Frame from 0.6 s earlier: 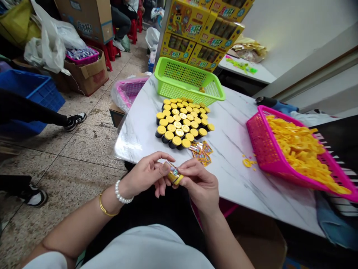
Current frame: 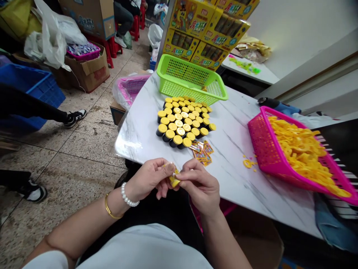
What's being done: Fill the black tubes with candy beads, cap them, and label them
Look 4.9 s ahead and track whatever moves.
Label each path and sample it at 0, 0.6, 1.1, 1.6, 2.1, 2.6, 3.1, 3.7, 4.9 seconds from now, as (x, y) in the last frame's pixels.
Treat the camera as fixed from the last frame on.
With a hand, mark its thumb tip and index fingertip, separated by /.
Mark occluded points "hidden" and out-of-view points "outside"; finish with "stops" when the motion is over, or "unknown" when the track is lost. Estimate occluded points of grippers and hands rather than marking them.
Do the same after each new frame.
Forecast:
black tube with yellow cap: (174, 178) (176, 171) (191, 82) stops
black tube with yellow cap: (186, 143) (186, 143) (186, 143) (186, 143) (186, 143) (186, 143) (186, 143) (186, 143) (187, 165)
yellow printed label sleeve: (173, 176) (176, 170) (191, 82) stops
yellow printed label sleeve: hidden hidden hidden (206, 155) (181, 168) (191, 159) (201, 160) (181, 170) (169, 164)
left hand: (176, 165)/(172, 175) (184, 152)/(182, 166) (166, 168)/(163, 169) (180, 164)/(175, 168) (176, 169)/(174, 171) (177, 163)/(173, 166) (180, 167)/(176, 170) (178, 170)/(178, 170) (168, 162)/(163, 165)
right hand: (180, 183)/(179, 178) (185, 174)/(185, 170) (223, 120)/(219, 119) (207, 158)/(204, 153) (183, 166)/(181, 177) (199, 157)/(195, 155) (208, 160)/(227, 150) (188, 168)/(184, 165) (191, 167)/(189, 156)

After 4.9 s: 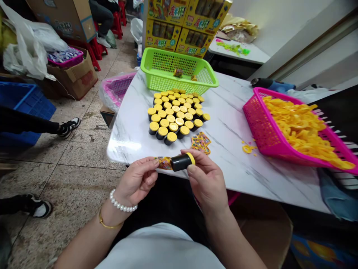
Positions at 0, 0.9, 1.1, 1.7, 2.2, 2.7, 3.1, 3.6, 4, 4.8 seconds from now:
black tube with yellow cap: (182, 161) (176, 165) (177, 164) (166, 172) (165, 171) (170, 169) (169, 177) (188, 140) (183, 69) hidden
yellow printed label sleeve: (164, 163) (158, 159) (158, 158) (161, 170) (161, 170) (168, 169) (168, 177) (188, 140) (183, 69) hidden
left hand: (162, 162)/(158, 165) (162, 160)/(158, 160) (163, 162)/(159, 159) (169, 178)/(167, 164) (170, 180)/(171, 168) (170, 180)/(174, 164) (169, 164)/(168, 169) (165, 153)/(166, 151) (165, 161)/(163, 157) (177, 161)/(174, 170)
right hand: (186, 163)/(184, 152) (175, 174)/(176, 162) (179, 172)/(177, 164) (174, 180)/(170, 172) (175, 178)/(173, 172) (173, 181)/(177, 170) (175, 177)/(173, 170) (194, 134)/(192, 127) (204, 104)/(201, 101) (186, 167)/(189, 153)

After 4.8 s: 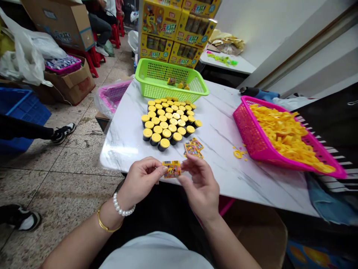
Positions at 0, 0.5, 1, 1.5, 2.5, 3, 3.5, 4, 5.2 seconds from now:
black tube with yellow cap: (164, 145) (164, 145) (164, 145) (164, 145) (166, 164) (165, 167) (156, 177) (153, 180) (154, 170)
yellow printed label sleeve: (172, 169) (167, 172) (162, 173) (153, 170) (149, 164) (153, 168) (151, 176) (150, 178) (152, 169)
left hand: (169, 168)/(166, 176) (157, 174)/(161, 178) (153, 173)/(152, 165) (153, 174)/(152, 174) (149, 162)/(147, 166) (147, 166)/(145, 166) (160, 185)/(159, 171) (159, 181)/(157, 174) (162, 172)/(156, 168)
right hand: (178, 173)/(180, 159) (169, 167)/(167, 180) (166, 171)/(164, 183) (157, 173)/(157, 184) (168, 168)/(169, 159) (165, 172)/(168, 162) (164, 184)/(166, 167) (163, 187)/(158, 176) (162, 176)/(162, 169)

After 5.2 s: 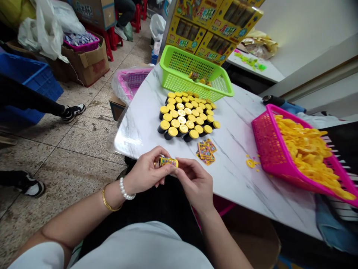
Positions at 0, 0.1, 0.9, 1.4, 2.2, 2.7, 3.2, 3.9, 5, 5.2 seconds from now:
black tube with yellow cap: (169, 163) (170, 164) (174, 171) (174, 177) hidden hidden hidden hidden hidden hidden
black tube with yellow cap: (172, 133) (172, 133) (172, 133) (172, 133) (172, 133) (172, 133) (172, 133) (172, 133) (176, 153) (193, 160)
yellow printed label sleeve: (167, 162) (168, 163) (172, 168) (173, 176) hidden hidden hidden hidden hidden hidden
yellow printed label sleeve: hidden hidden hidden hidden hidden (206, 149) (187, 164) (176, 164) (156, 160) (163, 156)
left hand: (179, 166)/(171, 162) (179, 164)/(172, 163) (178, 171)/(171, 164) (180, 166)/(171, 171) (177, 148)/(172, 148) (171, 170)/(167, 174) (187, 162)/(180, 166) (170, 166)/(173, 163) (157, 157)/(151, 158) (163, 155)/(157, 157)
right hand: (176, 171)/(176, 163) (174, 174)/(175, 161) (175, 179)/(181, 170) (178, 182)/(179, 169) (212, 106)/(213, 98) (209, 150)/(206, 150) (191, 167)/(193, 157) (180, 162)/(176, 175) (176, 152)/(179, 144) (198, 161)/(192, 149)

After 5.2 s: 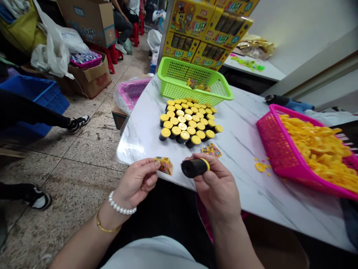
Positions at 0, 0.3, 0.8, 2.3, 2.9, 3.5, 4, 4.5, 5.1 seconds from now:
black tube with yellow cap: (195, 167) (185, 167) (180, 173) (172, 179) (175, 173) (172, 181) (176, 182) (203, 72) hidden
yellow printed label sleeve: (164, 165) (167, 166) (165, 168) (168, 175) (173, 173) (171, 181) (175, 182) (203, 72) hidden
left hand: (165, 164)/(159, 166) (168, 164)/(162, 166) (165, 163)/(162, 169) (176, 178)/(174, 172) (176, 179)/(175, 168) (176, 168)/(170, 180) (178, 169)/(172, 182) (172, 164)/(169, 163) (193, 175)/(187, 175)
right hand: (200, 169)/(194, 156) (186, 170)/(188, 161) (178, 177)/(184, 169) (179, 185)/(180, 177) (179, 184)/(182, 170) (176, 190)/(174, 175) (176, 196)/(176, 176) (228, 93)/(229, 89) (211, 155)/(210, 155)

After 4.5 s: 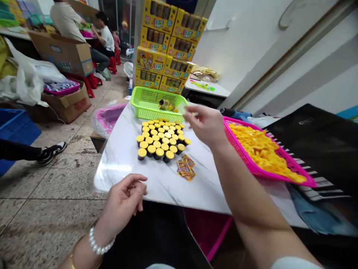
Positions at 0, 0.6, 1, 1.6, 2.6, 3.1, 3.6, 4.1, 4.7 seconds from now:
black tube with yellow cap: (169, 156) (169, 156) (169, 156) (169, 156) (169, 156) (169, 157) (172, 171) (164, 180) (163, 185)
yellow printed label sleeve: hidden (183, 168) (164, 182) (161, 187) (148, 187) (145, 197) (147, 191) (146, 185) (148, 184)
left hand: (147, 183)/(147, 181) (166, 190)/(163, 190) (168, 184)/(163, 184) (152, 190)/(155, 191) (151, 191)/(149, 192) (146, 195)/(139, 206) (146, 191)/(142, 197) (147, 183)/(142, 190) (146, 182)/(144, 184)
right hand: (183, 117)/(183, 114) (185, 167)/(185, 167) (175, 185)/(175, 186) (165, 184)/(165, 196) (155, 189)/(154, 197) (166, 158)/(173, 162) (171, 172)/(173, 164) (167, 180)/(167, 173) (167, 182)/(163, 178)

